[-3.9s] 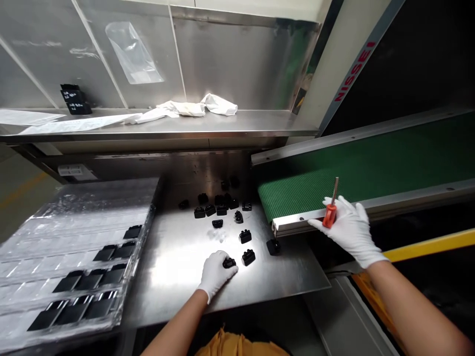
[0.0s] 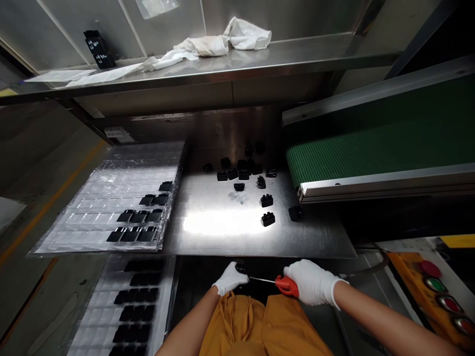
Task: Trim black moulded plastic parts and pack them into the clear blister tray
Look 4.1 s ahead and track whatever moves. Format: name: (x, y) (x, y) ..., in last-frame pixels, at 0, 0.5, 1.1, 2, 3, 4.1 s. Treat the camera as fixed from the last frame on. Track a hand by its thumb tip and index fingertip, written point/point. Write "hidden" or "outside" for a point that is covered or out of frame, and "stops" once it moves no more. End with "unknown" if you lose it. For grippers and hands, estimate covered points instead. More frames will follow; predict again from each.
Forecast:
black moulded plastic part: (241, 270) (249, 283) (240, 282) (235, 274) (245, 274) (238, 269)
left hand: (253, 281)/(249, 269) (249, 296)/(252, 279) (247, 278)/(242, 269) (235, 261)/(237, 262) (244, 285)/(249, 268) (246, 269)/(244, 265)
right hand: (300, 292)/(294, 287) (312, 298)/(302, 290) (310, 299)/(301, 291) (302, 295)/(294, 288) (303, 290)/(295, 282) (299, 291)/(291, 284)

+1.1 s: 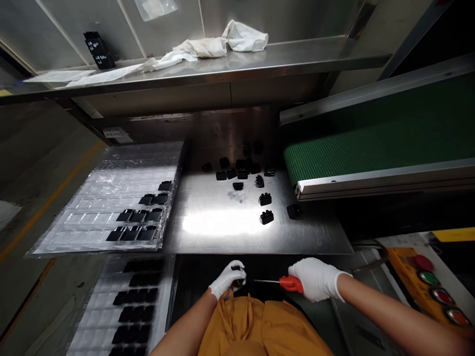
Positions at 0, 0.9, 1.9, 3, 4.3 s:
red air blow gun with metal nozzle: (289, 284) (282, 281) (284, 277) (280, 278) (282, 259)
black moulded plastic part: (240, 280) (234, 272) (244, 272) (237, 267) (235, 272)
left hand: (246, 275)/(242, 267) (234, 259)/(237, 261) (243, 283)/(248, 266) (245, 267)/(243, 263) (235, 250)/(238, 259)
right hand: (309, 294)/(300, 287) (300, 291)/(293, 284) (301, 285)/(294, 279) (297, 286)/(290, 281) (288, 263)/(281, 264)

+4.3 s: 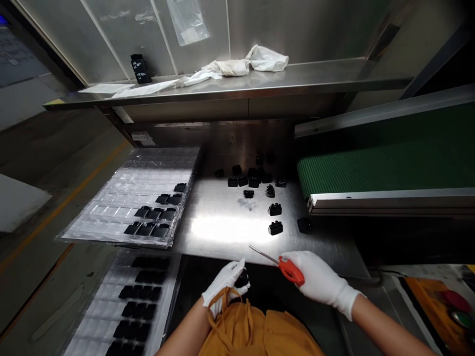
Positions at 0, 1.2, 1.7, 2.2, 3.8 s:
red air blow gun with metal nozzle: (290, 271) (321, 300) (304, 312) (308, 302) (323, 289)
black moulded plastic part: (241, 278) (237, 268) (240, 275) (231, 260) (229, 265)
left hand: (243, 256)/(245, 265) (237, 255)/(234, 251) (236, 260)/(234, 255) (244, 258)/(236, 251) (245, 266)/(228, 234)
right hand: (297, 276)/(290, 276) (325, 302)/(297, 271) (314, 314)/(302, 313) (319, 304)/(315, 310) (317, 296)/(298, 265)

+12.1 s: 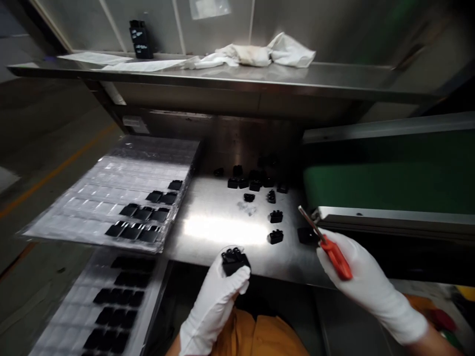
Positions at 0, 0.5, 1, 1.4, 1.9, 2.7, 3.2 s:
red air blow gun with metal nozzle: (334, 256) (393, 196) (361, 210) (363, 219) stops
black moulded plastic part: (235, 262) (242, 265) (252, 271) (262, 276) (257, 268) (230, 294) (220, 302)
right hand: (323, 253)/(316, 234) (362, 199)/(364, 193) (344, 214)/(366, 195) (349, 223)/(366, 211) (284, 289)/(278, 270) (244, 311)/(236, 291) (236, 315)/(226, 293)

